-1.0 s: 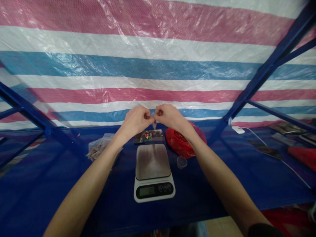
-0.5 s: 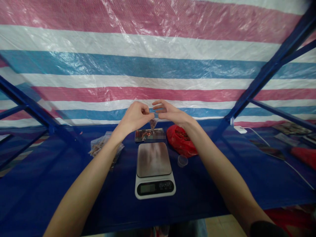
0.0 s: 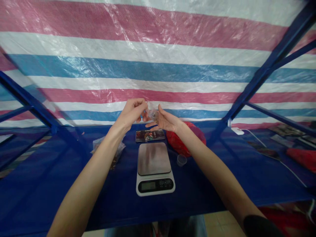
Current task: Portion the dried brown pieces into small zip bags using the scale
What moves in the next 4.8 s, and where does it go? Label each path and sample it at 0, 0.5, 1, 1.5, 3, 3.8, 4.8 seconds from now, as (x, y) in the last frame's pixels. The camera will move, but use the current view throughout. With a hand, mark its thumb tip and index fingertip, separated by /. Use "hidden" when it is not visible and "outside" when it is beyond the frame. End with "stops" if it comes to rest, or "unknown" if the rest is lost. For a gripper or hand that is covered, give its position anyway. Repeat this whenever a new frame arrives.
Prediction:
small clear zip bag: (151, 115) (184, 110) (190, 131) (186, 130) (208, 166) (185, 169) (187, 169)
left hand: (150, 105)/(146, 112) (138, 114)/(130, 125) (119, 132)/(114, 141) (120, 133)/(116, 143) (123, 135)/(118, 146) (120, 135)/(114, 145) (118, 135)/(112, 144)
right hand: (156, 105)/(149, 113) (183, 104)/(184, 112) (189, 119)/(191, 124) (188, 124)/(188, 126) (213, 171)/(214, 172) (187, 174)/(183, 173) (196, 137)/(198, 136)

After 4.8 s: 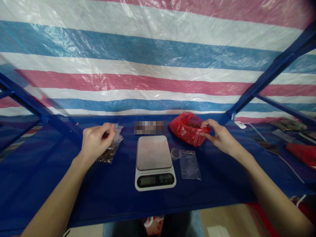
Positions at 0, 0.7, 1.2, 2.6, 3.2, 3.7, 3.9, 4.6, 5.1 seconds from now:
small clear zip bag: hidden (111, 133) (111, 127) (143, 112) (152, 108) (154, 114) (153, 116) (154, 121) (155, 119)
left hand: (113, 127)/(108, 138) (120, 138)/(120, 133) (117, 126)/(118, 122) (152, 102)/(150, 89) (151, 99)/(152, 91) (158, 105)/(154, 113) (158, 108)/(154, 116) (156, 118)/(154, 120) (153, 115)/(153, 120)
right hand: (200, 131)/(202, 130) (197, 117)/(195, 122) (193, 121)/(192, 128) (147, 106)/(150, 109) (150, 105)/(157, 109) (146, 105)/(154, 110) (146, 109)/(152, 112) (144, 109)/(152, 114) (146, 111)/(154, 115)

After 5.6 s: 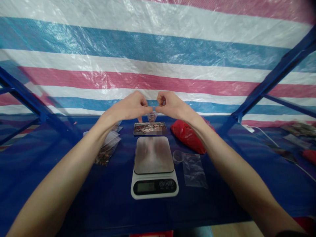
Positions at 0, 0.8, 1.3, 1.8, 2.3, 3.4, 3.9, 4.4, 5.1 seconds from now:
small clear zip bag: (152, 114) (179, 90) (199, 121) (202, 123) (200, 122) (199, 170) stops
small clear zip bag: hidden hidden hidden hidden hidden hidden hidden (109, 129) (155, 128)
left hand: (151, 111)/(143, 117) (138, 70)/(118, 89) (145, 75)/(132, 95) (137, 70)/(130, 91) (125, 117)/(117, 131) (113, 132)/(108, 128) (114, 134)/(112, 127) (110, 127)/(113, 125) (174, 118)/(164, 120)
right hand: (155, 109)/(160, 106) (172, 92)/(177, 95) (205, 109)/(204, 115) (194, 119)/(197, 119) (197, 114)/(197, 117) (197, 148)/(194, 147) (189, 125)/(184, 125) (190, 126)/(183, 125) (182, 131)/(174, 123)

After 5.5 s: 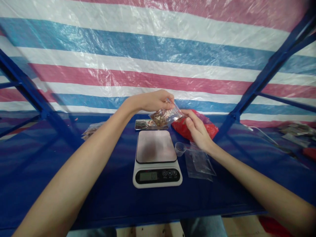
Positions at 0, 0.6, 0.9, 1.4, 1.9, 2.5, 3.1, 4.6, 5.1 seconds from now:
small clear zip bag: (165, 116) (157, 114) (158, 113) (160, 106) (158, 109) (156, 110) (156, 104) (199, 100) (197, 115)
left hand: (175, 108)/(171, 111) (165, 108)/(162, 111) (162, 108)/(156, 110) (160, 98)/(152, 98) (166, 103)/(154, 108) (158, 105)/(158, 109) (157, 100)/(152, 103) (130, 121)/(120, 134) (132, 123)/(122, 137)
right hand: (185, 117)/(177, 115) (162, 109)/(165, 112) (161, 108)/(163, 107) (160, 101)/(163, 102) (154, 101)/(159, 101) (154, 100)/(159, 103) (160, 98)/(164, 96) (201, 88)/(205, 96) (196, 102)/(198, 108)

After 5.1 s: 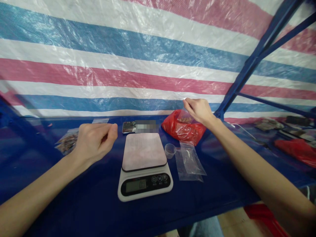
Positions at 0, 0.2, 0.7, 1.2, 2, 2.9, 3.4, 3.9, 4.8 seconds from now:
small clear zip bag: (186, 115) (187, 115) (198, 108) (191, 158) (195, 159) stops
small clear zip bag: hidden hidden hidden hidden (93, 129) (123, 101) (137, 81) (146, 97) (142, 96)
left hand: (116, 126)/(104, 144) (117, 126)/(105, 143) (114, 124)/(102, 142) (96, 111)/(92, 123) (101, 127)/(107, 124) (120, 92)/(120, 93) (130, 75)/(127, 66) (153, 86)/(150, 100) (141, 95)/(132, 98)
right hand: (184, 102)/(186, 108) (184, 100)/(187, 107) (206, 83)/(214, 98) (194, 167)/(189, 160) (195, 110)/(193, 111) (164, 106)/(163, 110) (144, 78)/(149, 85) (141, 87)/(148, 93) (143, 93)/(150, 95)

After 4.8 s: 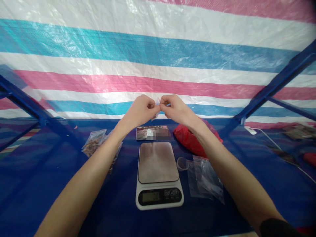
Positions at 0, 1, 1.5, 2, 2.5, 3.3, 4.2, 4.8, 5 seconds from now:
small clear zip bag: (157, 110) (194, 106) (203, 124) (223, 129) (209, 176) (205, 174) (205, 180) stops
left hand: (156, 108)/(147, 114) (148, 91)/(139, 114) (118, 124)/(114, 141) (115, 129)/(113, 140) (116, 130)/(114, 142) (113, 130)/(112, 141) (117, 144)/(118, 139) (115, 139)/(113, 142) (114, 137)/(112, 138)
right hand: (158, 106)/(165, 110) (199, 86)/(202, 99) (198, 108)/(201, 115) (223, 106)/(229, 122) (204, 178)/(215, 183) (213, 195)/(202, 176) (201, 126)/(192, 129) (199, 130)/(190, 132) (199, 130)/(190, 132)

